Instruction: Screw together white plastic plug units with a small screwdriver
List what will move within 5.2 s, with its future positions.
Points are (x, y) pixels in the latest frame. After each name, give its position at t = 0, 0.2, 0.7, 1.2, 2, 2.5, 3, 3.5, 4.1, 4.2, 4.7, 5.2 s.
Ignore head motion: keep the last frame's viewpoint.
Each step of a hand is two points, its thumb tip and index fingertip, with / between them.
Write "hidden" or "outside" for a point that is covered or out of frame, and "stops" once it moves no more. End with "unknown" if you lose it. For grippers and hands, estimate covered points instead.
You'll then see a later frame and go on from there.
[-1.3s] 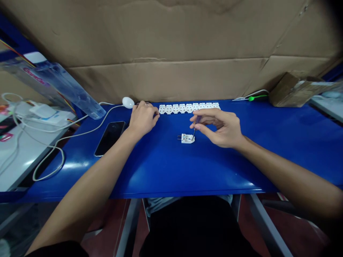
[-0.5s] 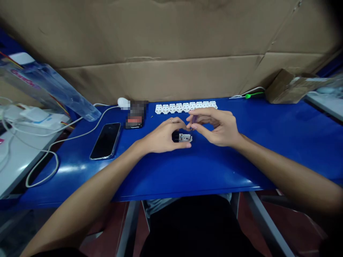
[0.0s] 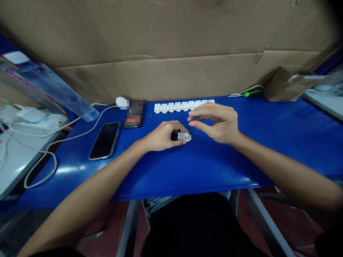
right hand: (190, 125)/(188, 115) (189, 123)/(187, 113) (191, 124)/(185, 115) (190, 125)/(190, 115) (190, 125)/(190, 114) (190, 124)/(192, 113) (189, 129)/(189, 118) (192, 123)/(191, 114) (193, 122)/(192, 110) (194, 121)/(191, 109) (194, 122)/(190, 113) (194, 122)/(189, 112)

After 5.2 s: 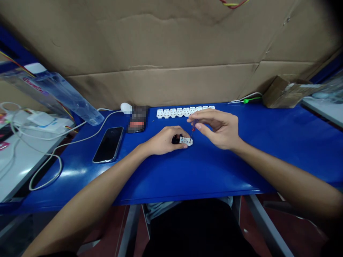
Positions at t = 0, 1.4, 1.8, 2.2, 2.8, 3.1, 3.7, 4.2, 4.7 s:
left hand: (188, 147)/(191, 141) (191, 143)/(192, 145) (190, 141)/(191, 143) (189, 140)/(188, 140) (187, 139)/(187, 141) (187, 140)/(186, 141) (184, 138)/(188, 140) (180, 135)/(185, 135) (187, 137)/(187, 135)
right hand: (195, 128)/(191, 118) (196, 129)/(190, 116) (200, 124)/(198, 110) (198, 126)/(194, 114) (197, 127)/(192, 116) (197, 127)/(192, 116) (196, 127)/(192, 117) (195, 126)/(192, 116) (198, 123)/(197, 112)

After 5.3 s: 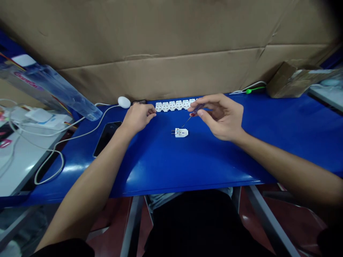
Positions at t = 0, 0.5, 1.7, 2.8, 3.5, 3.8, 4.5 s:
left hand: (154, 114)/(155, 114) (146, 109)/(150, 106) (153, 114)/(155, 114) (177, 126)/(181, 126) (182, 131)/(185, 134) (183, 134)/(185, 135) (155, 119)/(156, 121)
right hand: (197, 114)/(196, 103) (196, 115)/(194, 105) (195, 116)/(193, 107) (192, 120)/(189, 111) (195, 117)/(193, 107) (195, 116)/(193, 107) (196, 115)/(195, 105)

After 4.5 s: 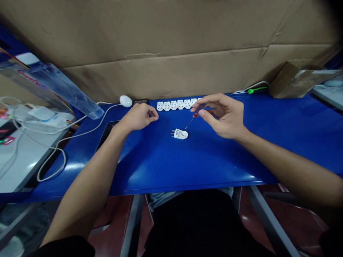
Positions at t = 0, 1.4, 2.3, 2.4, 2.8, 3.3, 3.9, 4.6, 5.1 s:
white plastic plug unit: (181, 134) (181, 134) (150, 104) (150, 105) (153, 106) stops
white plastic plug unit: (160, 106) (160, 106) (160, 106) (160, 106) (160, 106) (160, 106) (159, 102) (187, 133) (187, 133)
left hand: (156, 118)/(157, 120) (181, 128)/(171, 129) (151, 102)/(153, 100) (151, 102)/(153, 100) (153, 104)/(155, 103) (158, 103)/(161, 101) (157, 98)/(159, 99) (189, 136)/(193, 124) (190, 137)/(193, 134)

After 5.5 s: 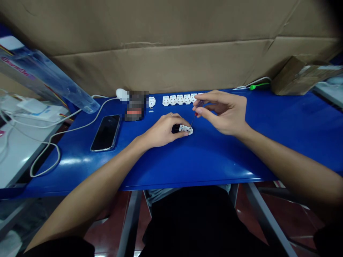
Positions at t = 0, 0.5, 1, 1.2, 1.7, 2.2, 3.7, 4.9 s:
right hand: (196, 113)/(194, 99) (195, 113)/(195, 99) (191, 111)/(194, 102) (193, 107)/(195, 99) (193, 107)/(197, 93) (194, 110)/(197, 101) (193, 112)/(193, 97) (192, 115)/(194, 102)

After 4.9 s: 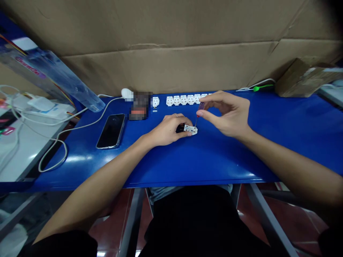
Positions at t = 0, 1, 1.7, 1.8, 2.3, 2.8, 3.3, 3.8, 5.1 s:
left hand: (192, 134)/(193, 129) (192, 134)/(193, 129) (192, 134)/(193, 129) (193, 134)/(193, 129) (192, 134)/(193, 129) (193, 134)/(193, 129) (195, 132)/(194, 128) (195, 132)/(194, 128) (192, 127)/(196, 128)
right hand: (196, 115)/(199, 102) (198, 112)/(200, 103) (200, 110)/(201, 94) (200, 110)/(201, 96) (200, 110)/(200, 97) (200, 109)/(201, 95) (201, 108)/(200, 96) (201, 111)/(197, 97) (199, 111)/(198, 94)

